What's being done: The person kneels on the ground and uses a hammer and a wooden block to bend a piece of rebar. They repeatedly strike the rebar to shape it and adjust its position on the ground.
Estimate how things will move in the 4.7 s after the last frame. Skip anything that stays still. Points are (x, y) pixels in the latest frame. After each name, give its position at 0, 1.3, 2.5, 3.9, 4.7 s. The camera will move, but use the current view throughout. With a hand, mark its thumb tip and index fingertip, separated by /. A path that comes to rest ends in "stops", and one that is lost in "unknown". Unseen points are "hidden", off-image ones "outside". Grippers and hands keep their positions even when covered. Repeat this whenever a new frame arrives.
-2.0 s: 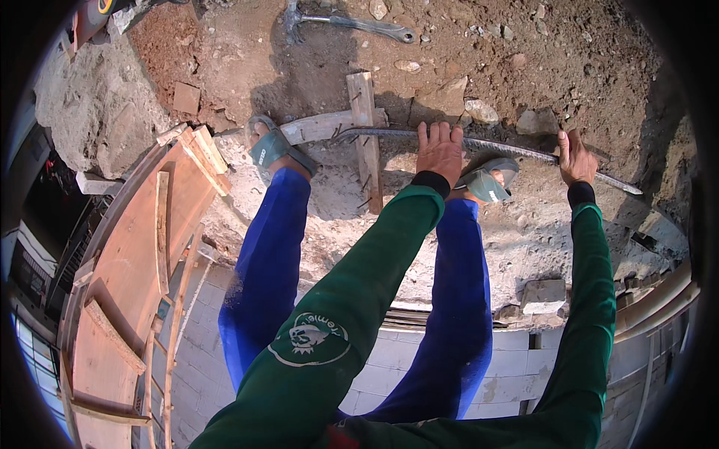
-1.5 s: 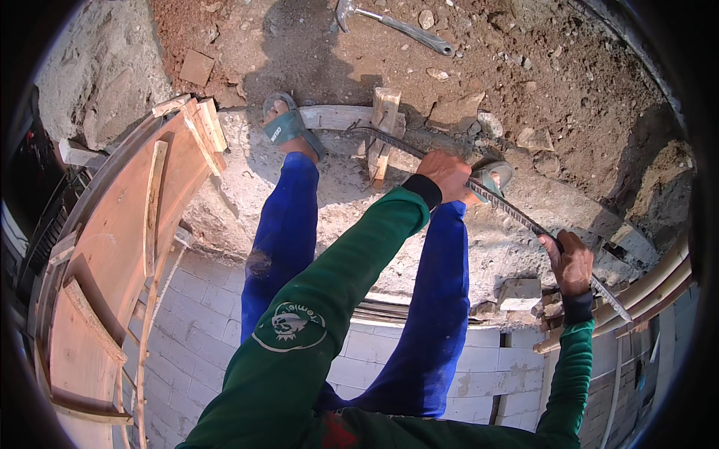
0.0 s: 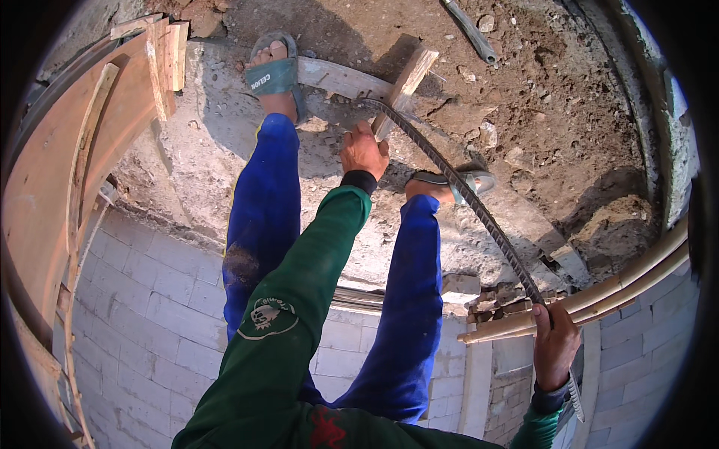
rebar crowbar: (477, 208) (480, 196) (497, 176) (490, 151) (442, 229)
narrow wooden batten with nails: (399, 99) (395, 94) (386, 87) (382, 110) (382, 110)
left hand: (386, 143)/(366, 131) (386, 138)/(369, 129) (386, 134)/(366, 126) (453, 112)/(452, 121) (413, 147)/(421, 166)
right hand: (536, 308)/(549, 322) (549, 287)/(557, 297) (548, 236)/(565, 240) (541, 180)/(539, 172) (463, 310)/(473, 324)

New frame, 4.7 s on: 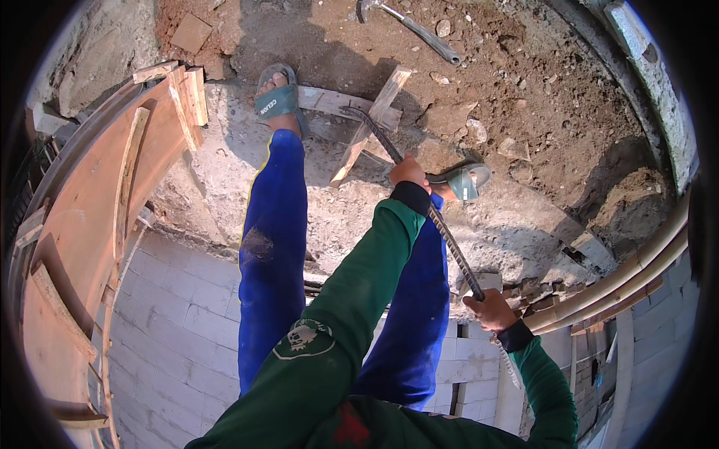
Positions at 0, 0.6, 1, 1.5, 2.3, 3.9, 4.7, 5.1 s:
rebar crowbar: (438, 222) (449, 210) (461, 178) (460, 203) (405, 256) (446, 203) (461, 193) (449, 177)
left hand: (407, 152)/(415, 168) (405, 132)/(414, 158) (418, 129)/(427, 143) (404, 133)/(417, 157) (397, 163)/(401, 180) (388, 134)/(415, 148) (407, 139)/(424, 150) (402, 131)/(414, 140)
right hand: (466, 298)/(478, 312) (497, 279)/(504, 293) (510, 221)/(519, 229) (502, 250)/(511, 257) (423, 310)/(418, 337) (498, 271)/(502, 280) (507, 239)/(513, 247) (494, 217)/(500, 222)

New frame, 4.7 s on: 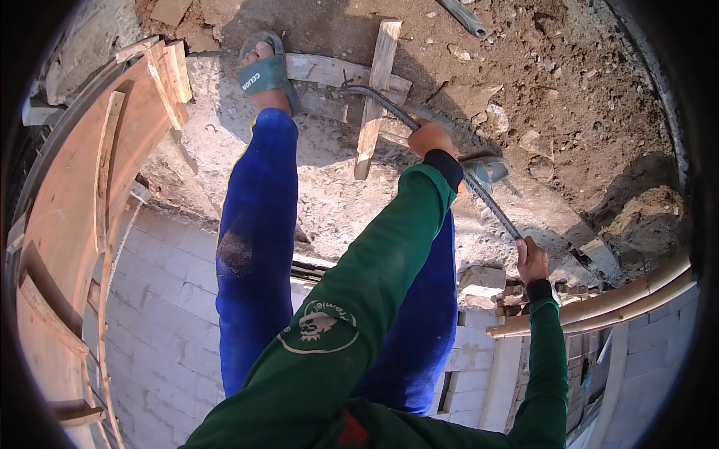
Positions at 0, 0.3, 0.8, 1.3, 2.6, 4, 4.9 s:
rebar crowbar: (472, 183) (470, 164) (470, 268) (419, 272) outside (542, 329) hidden
left hand: (414, 115)/(433, 130) (409, 106)/(422, 118) (404, 126)/(403, 153) (296, 106)/(378, 106) (283, 144)/(291, 140) (317, 291)/(321, 283) (357, 313)/(361, 303)
right hand: (519, 240)/(523, 248) (506, 211)/(511, 217) (472, 307)/(479, 313) (451, 345)/(459, 354) (516, 381)/(518, 377) (538, 266)/(537, 274) (682, 181)/(682, 170)

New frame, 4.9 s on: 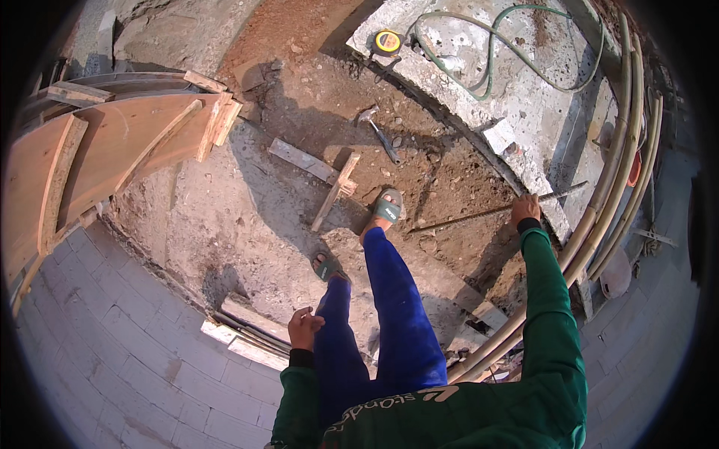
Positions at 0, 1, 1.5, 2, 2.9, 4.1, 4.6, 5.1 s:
rebar crowbar: (500, 209) (460, 208) stops
claw hammer: (380, 134) (380, 134) (380, 134) (380, 134) (390, 120) (390, 164) (382, 159) (384, 166)
narrow wooden batten with nails: (336, 191) (336, 191) (336, 191) (336, 191) (336, 191) (306, 196) (283, 195) (270, 193)
left hand: (309, 312)/(311, 309) (346, 283)/(351, 282) (289, 235)/(293, 230) (260, 215)/(261, 211) (323, 206)/(311, 191) (287, 218)/(285, 209) (280, 193)/(284, 191) (288, 171)/(278, 160)
right hand: (514, 210)/(515, 206) (363, 271)/(366, 273) (347, 175)/(350, 178) (316, 42)/(310, 39) (395, 138)/(406, 128) (392, 174)/(395, 181) (384, 172)/(388, 179) (385, 179)/(390, 183)

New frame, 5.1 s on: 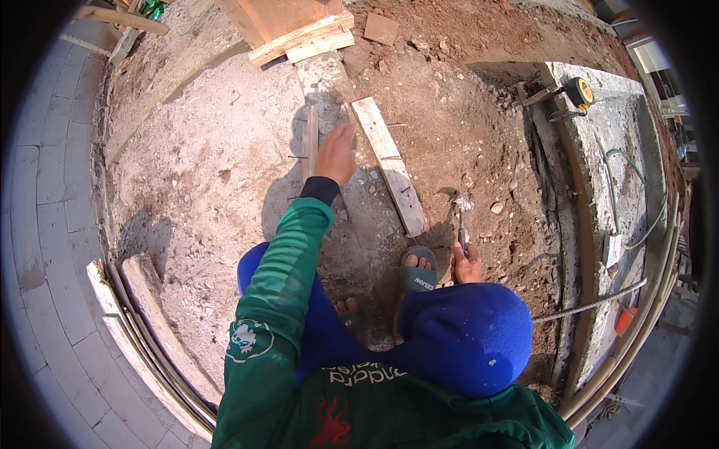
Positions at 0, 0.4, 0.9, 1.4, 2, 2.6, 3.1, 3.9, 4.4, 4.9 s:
claw hammer: (462, 228) (455, 251) (451, 242) (420, 224) (407, 195) (416, 188) (419, 211) (443, 228) (440, 252) (431, 245)
flat whitish wooden plank: (390, 165) (387, 167) (364, 167) (319, 174) (342, 201) (324, 190) (299, 195) (316, 211) (361, 190) (365, 197)
left hand: (350, 149)/(350, 124) (366, 138)/(382, 123) (328, 157)/(344, 124) (298, 190)/(292, 153) (303, 183)/(301, 172) (299, 160)/(294, 157) (258, 159)/(244, 161) (278, 244)/(269, 208) (319, 181)/(338, 162) (321, 173)/(341, 164)
right hand: (455, 244)/(454, 252) (450, 272)/(454, 276) (442, 268)/(445, 271) (422, 255)/(419, 252) (412, 213)/(409, 225) (403, 220)/(401, 227) (424, 213)/(409, 224) (455, 251)/(456, 239) (457, 263)/(466, 261) (450, 257)/(455, 253)

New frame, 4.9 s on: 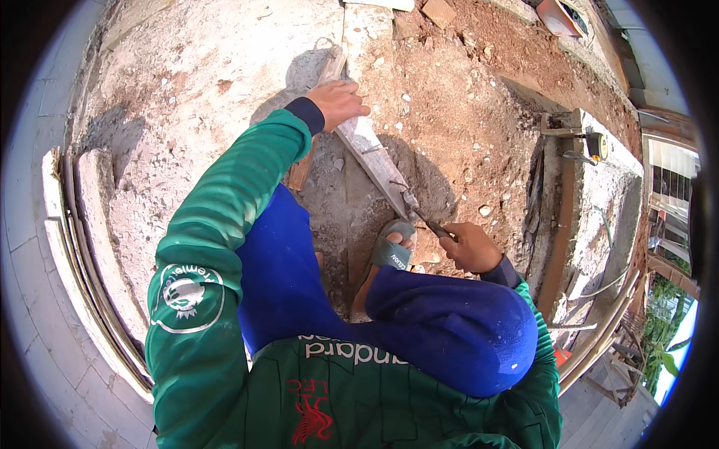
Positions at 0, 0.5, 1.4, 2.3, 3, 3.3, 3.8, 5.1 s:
claw hammer: (429, 222) (432, 227) (427, 244) (409, 260) (428, 241) (428, 237) (433, 239) (442, 217)
flat whitish wooden plank: (370, 155) (374, 148) (406, 158) (394, 130) (394, 130) (394, 130) (390, 141) (382, 151)
left hand: (337, 114)/(361, 113) (344, 110)/(366, 111) (423, 100)/(422, 92) (434, 127)/(441, 119) (407, 136)/(409, 138) (369, 65)/(353, 62) (355, 97)/(359, 76) (351, 106)/(341, 83)
right hand: (443, 240)/(446, 238) (443, 249)/(444, 242) (438, 280)/(444, 277) (417, 290)/(420, 285) (423, 273)/(431, 274) (423, 270)/(431, 273) (424, 264)/(421, 270) (438, 244)/(439, 255)

